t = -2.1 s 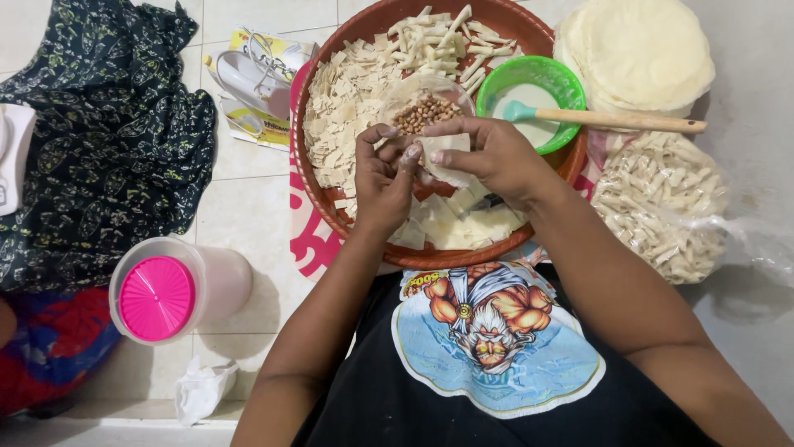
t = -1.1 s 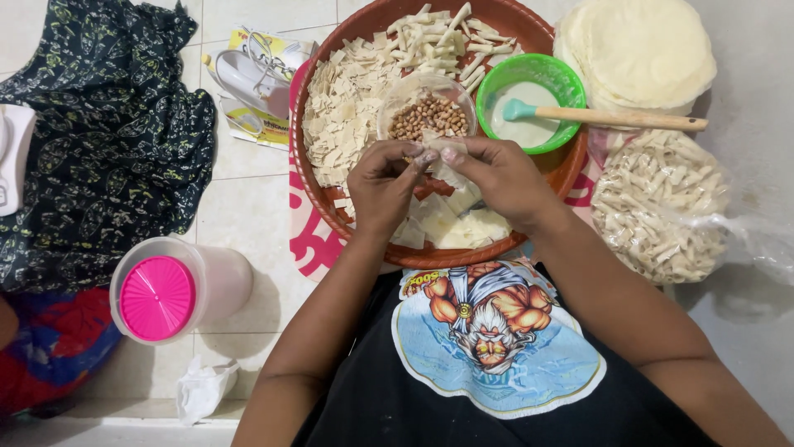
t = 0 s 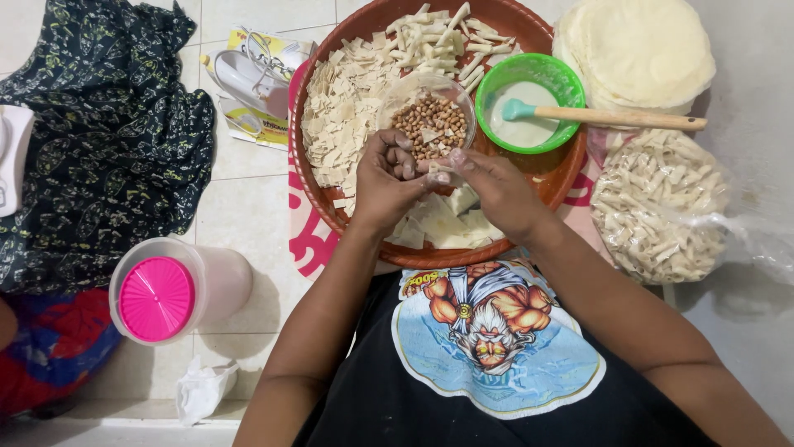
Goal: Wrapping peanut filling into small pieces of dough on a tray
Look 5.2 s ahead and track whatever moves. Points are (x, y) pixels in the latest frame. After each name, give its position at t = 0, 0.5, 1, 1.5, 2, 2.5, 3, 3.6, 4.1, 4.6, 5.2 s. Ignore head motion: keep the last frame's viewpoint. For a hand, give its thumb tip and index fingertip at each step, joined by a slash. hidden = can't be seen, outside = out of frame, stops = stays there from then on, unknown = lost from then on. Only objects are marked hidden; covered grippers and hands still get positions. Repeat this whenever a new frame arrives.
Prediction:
small square dough wrapper: (444, 171) (441, 177) (448, 163) (453, 158) (468, 144) (483, 92) (500, 72) (518, 77) (506, 88) (503, 96) (480, 133)
teal silicone brush with wooden handle: (603, 117) (603, 117) (603, 117) (603, 117) (603, 117) (603, 117) (605, 108) (672, 88) (637, 95) (611, 114) (611, 114)
left hand: (438, 171)/(404, 145) (441, 179)/(410, 151) (449, 179)/(420, 151) (432, 163)/(435, 158) (458, 154)/(456, 142) (471, 97)/(471, 91) (487, 81)/(488, 71) (505, 91)/(509, 80) (495, 91)/(497, 81) (483, 102)/(492, 95) (463, 133)/(465, 128)
right hand: (462, 161)/(438, 180) (430, 191)/(423, 177) (443, 168)/(433, 167) (440, 168)/(453, 158) (466, 152)/(475, 138) (592, 150)/(592, 134) (632, 100)/(613, 96) (713, 87)/(701, 72) (674, 87)/(657, 80) (572, 158)/(562, 150) (471, 177)/(469, 132)

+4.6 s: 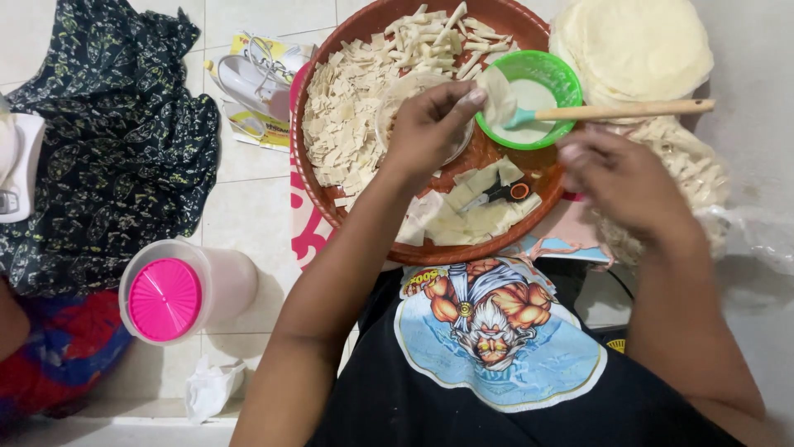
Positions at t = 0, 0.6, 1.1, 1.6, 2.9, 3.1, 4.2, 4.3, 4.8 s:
small square dough wrapper: (496, 94) (476, 132) (469, 139) (536, 70) (531, 79) (533, 82) (525, 80) (525, 83) (520, 93)
left hand: (477, 101)/(486, 94) (458, 132)/(461, 127) (460, 141)/(455, 139) (528, 75)/(527, 48) (524, 80)/(514, 55) (526, 86)/(523, 63) (532, 91)/(528, 69) (531, 93)/(529, 83) (517, 103)/(518, 91)
right hand: (569, 154)/(560, 147) (468, 176)/(465, 131) (466, 173)/(465, 149) (519, 127)/(520, 97) (527, 129)/(537, 66) (529, 131)/(535, 71) (526, 105)/(534, 90) (528, 107)/(535, 93) (527, 107)/(529, 94)

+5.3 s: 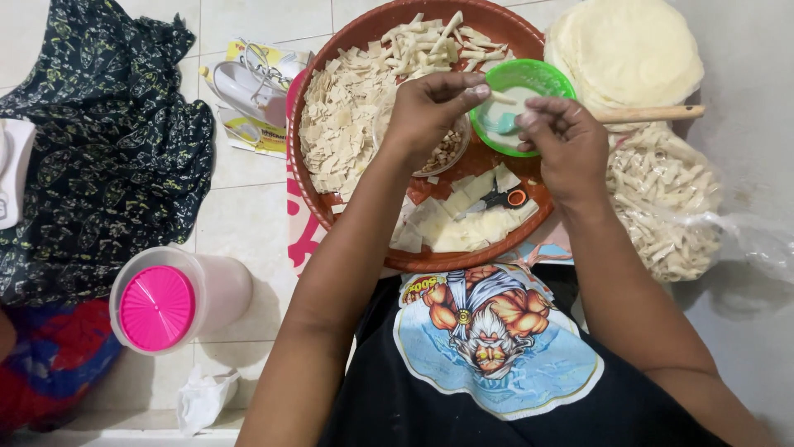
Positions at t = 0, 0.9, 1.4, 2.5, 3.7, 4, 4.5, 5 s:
small square dough wrapper: (500, 97) (494, 119) (469, 154) (454, 126) (419, 96) (419, 98) (420, 103) (422, 107)
left hand: (481, 97)/(479, 84) (480, 127)/(477, 115) (460, 163)/(454, 149) (442, 137)/(439, 123) (405, 115)/(410, 103) (406, 115)/(411, 105) (405, 118)/(410, 109) (407, 122)/(411, 113)
right hand: (523, 120)/(528, 105) (504, 106)/(505, 116) (481, 162)/(480, 146) (507, 172)/(506, 160) (515, 207)/(514, 189) (514, 206)/(510, 187) (507, 208)/(503, 189) (510, 200)/(506, 180)

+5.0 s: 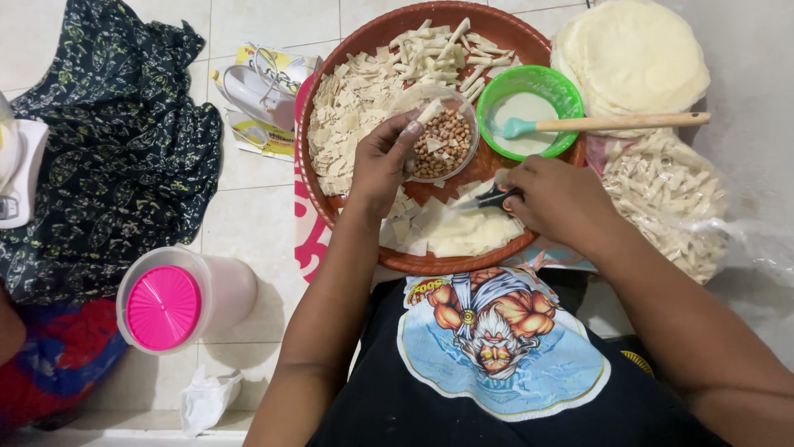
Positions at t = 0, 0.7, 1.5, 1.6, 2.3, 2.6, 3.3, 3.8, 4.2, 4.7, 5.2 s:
small square dough wrapper: (428, 114) (450, 117) (454, 129) (455, 130) (430, 114) (442, 135) (437, 93) hidden hidden hidden hidden
black and orange scissors: (489, 199) (476, 193) (475, 184) (476, 181) (488, 197) (486, 202) (487, 196) (487, 196) (487, 196) (487, 196) hidden
left hand: (413, 129)/(417, 120) (436, 133)/(438, 118) (442, 142)/(444, 134) (443, 140)/(444, 131) (419, 121)/(421, 112) (435, 140)/(441, 131) (445, 99)/(431, 88) (436, 151)/(427, 130) (428, 227)/(437, 203) (431, 210)/(435, 201) (418, 186)/(435, 187)
right hand: (514, 206)/(510, 186) (471, 222)/(473, 205) (471, 206)/(484, 208) (472, 203)/(486, 207) (505, 216)/(517, 201) (495, 200)/(496, 177) (504, 173)/(490, 152) (520, 176)/(517, 164) (498, 190)/(496, 167) (497, 184)/(494, 167) (468, 204)/(473, 184)

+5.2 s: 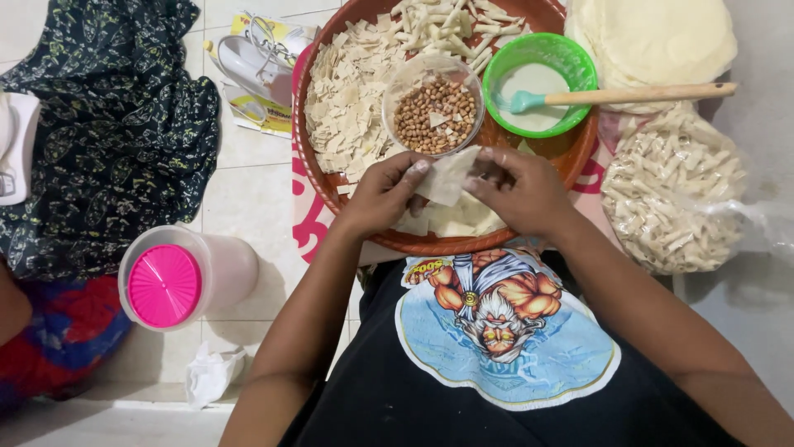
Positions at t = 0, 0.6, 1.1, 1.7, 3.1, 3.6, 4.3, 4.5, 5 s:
triangular dough wrapper: (447, 176) (461, 176) (393, 60) (391, 66) (437, 93) (440, 96) (438, 118) (435, 119) (435, 111)
left hand: (420, 167)/(438, 168) (447, 185)/(447, 173) (378, 74)/(375, 59) (382, 88)/(377, 81) (422, 113)/(418, 102) (426, 124)/(426, 115) (430, 132)/(431, 113) stops
right hand: (473, 186)/(478, 165) (480, 168)/(474, 171) (436, 147)/(427, 133) (429, 129)/(425, 109) (449, 133)/(446, 127) (442, 123)/(443, 115) stops

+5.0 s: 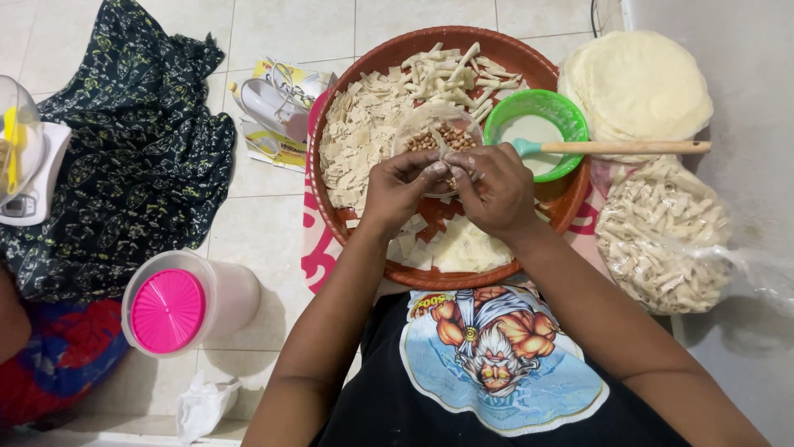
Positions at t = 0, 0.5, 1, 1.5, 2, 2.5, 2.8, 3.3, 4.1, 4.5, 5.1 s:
triangular dough wrapper: (443, 154) (445, 153) (445, 150) (448, 169) (463, 160) (460, 165) (460, 166) (462, 155) (448, 164) (446, 172) (452, 173)
left hand: (438, 169)/(434, 155) (441, 170)/(436, 157) (434, 169)/(424, 144) (433, 175)/(420, 150) (438, 174)/(419, 154) (440, 174)/(414, 160) (442, 175)/(413, 162) (436, 173)/(413, 159) (436, 172)/(424, 150) (443, 181)/(433, 151) (437, 172)/(436, 161)
right hand: (455, 165)/(449, 154) (453, 168)/(449, 155) (464, 162)/(475, 127) (464, 163)/(451, 183) (453, 175)/(460, 161) (453, 168)/(457, 163) (454, 167)/(458, 167) (458, 166)/(479, 164) (448, 173)/(448, 157) (450, 170)/(451, 159) (467, 165)/(466, 155)

